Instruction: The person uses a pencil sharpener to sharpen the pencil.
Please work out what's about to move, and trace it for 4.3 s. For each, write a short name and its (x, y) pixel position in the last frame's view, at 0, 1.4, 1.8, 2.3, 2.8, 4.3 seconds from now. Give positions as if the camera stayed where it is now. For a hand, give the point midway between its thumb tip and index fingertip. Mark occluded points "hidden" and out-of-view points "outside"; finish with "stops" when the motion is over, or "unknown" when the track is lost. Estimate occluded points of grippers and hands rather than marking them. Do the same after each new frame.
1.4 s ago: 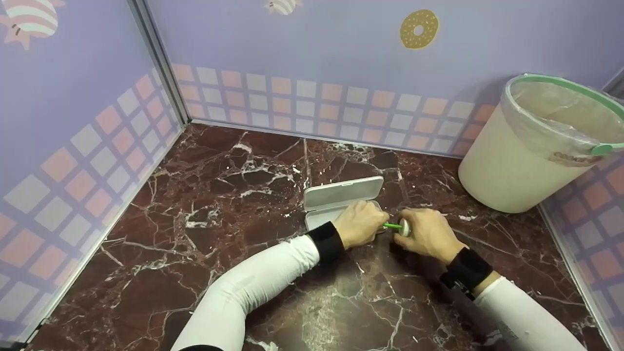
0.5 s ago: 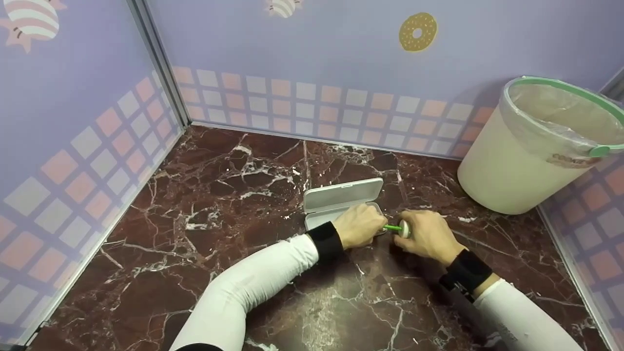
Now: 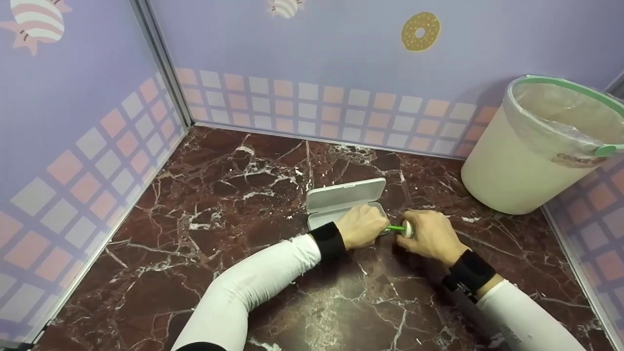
green pencil: (391, 227) (392, 228) (391, 228) (390, 228) (387, 227) (361, 211)
left hand: (369, 224) (371, 224) (370, 225) (369, 225) (367, 226) (348, 217)

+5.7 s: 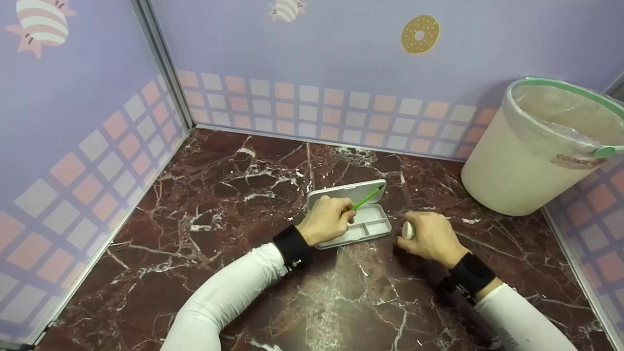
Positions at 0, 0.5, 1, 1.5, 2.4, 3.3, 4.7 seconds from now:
green pencil: (360, 203) (359, 204) (358, 205) (352, 208) (350, 215) (349, 219) (348, 221)
left hand: (351, 211) (351, 212) (348, 212) (340, 211) (334, 211) (334, 214) (354, 212)

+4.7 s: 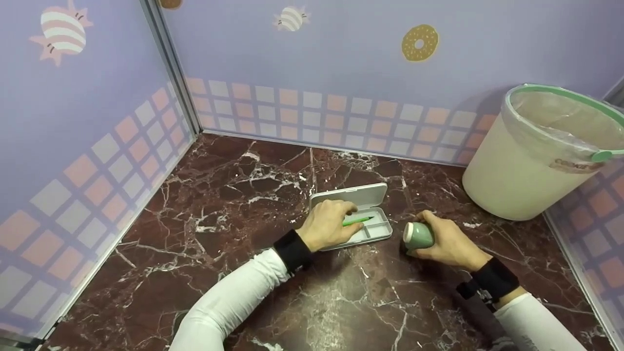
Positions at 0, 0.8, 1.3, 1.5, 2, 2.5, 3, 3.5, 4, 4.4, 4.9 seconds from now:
green pencil: (349, 222) (319, 232) (319, 232) (319, 232) (319, 232) (319, 232) (319, 232) hidden hidden hidden hidden
green and white pencil sharpener: (418, 236) (420, 222) (405, 216) (403, 215) (393, 209) (388, 205) (376, 204) (373, 197) (378, 204) (380, 210) (379, 214)
left hand: (355, 215) (369, 216) (382, 214) (383, 211) (373, 204) (376, 200) (377, 199) (374, 195) (377, 200) (383, 210) (382, 213)
right hand: (410, 234) (408, 219) (394, 214) (391, 212) (393, 204) (388, 203) (383, 210) (387, 207) (386, 211) (382, 219) (379, 226)

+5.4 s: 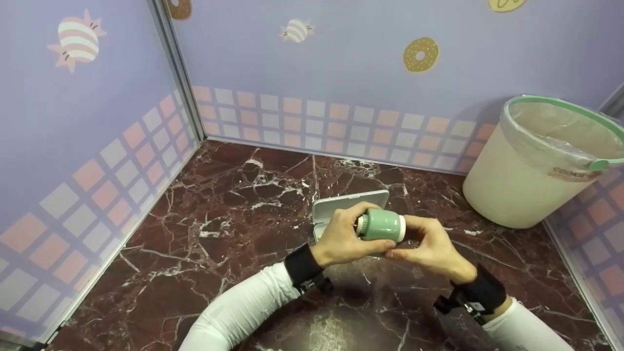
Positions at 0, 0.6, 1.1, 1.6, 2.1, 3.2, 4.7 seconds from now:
translucent shavings drawer: hidden (397, 247) (398, 248) (404, 243) (418, 232) (479, 151) (561, 131)
right hand: (381, 237) (383, 241) (385, 242) (398, 237) (421, 227) (482, 152) (565, 124)

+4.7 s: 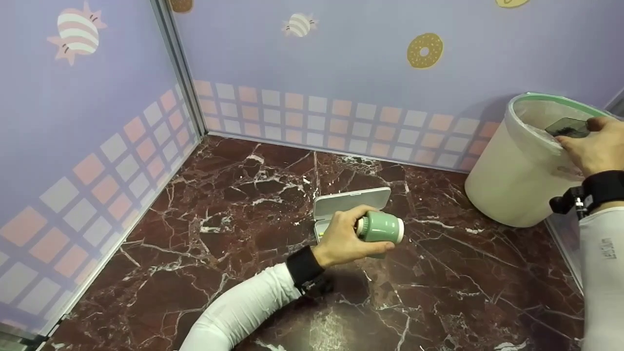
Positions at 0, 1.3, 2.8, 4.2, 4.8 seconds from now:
translucent shavings drawer: (566, 130) hidden (569, 118) (475, 177) (424, 223)
right hand: (571, 122) (554, 123) (564, 120) (472, 178) (422, 222)

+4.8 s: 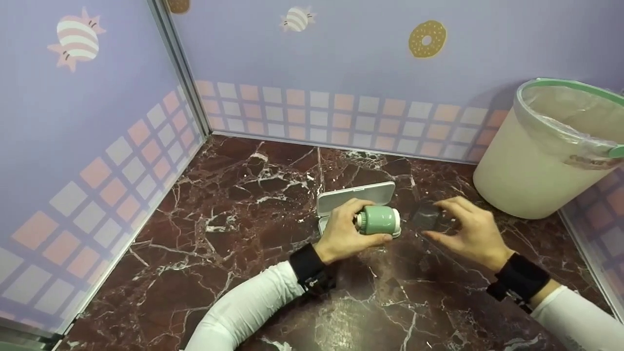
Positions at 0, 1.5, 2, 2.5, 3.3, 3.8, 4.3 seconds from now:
green and white pencil sharpener: (377, 220) (388, 227) (391, 227) (405, 226) (435, 222) (444, 226) (444, 228)
translucent shavings drawer: (429, 217) (411, 239) hidden hidden hidden hidden hidden
left hand: (380, 218) (390, 225) (392, 224) (403, 222) (430, 219) (435, 222) (437, 224)
right hand: (427, 216) (395, 236) (394, 237) (406, 230) (433, 226) stops

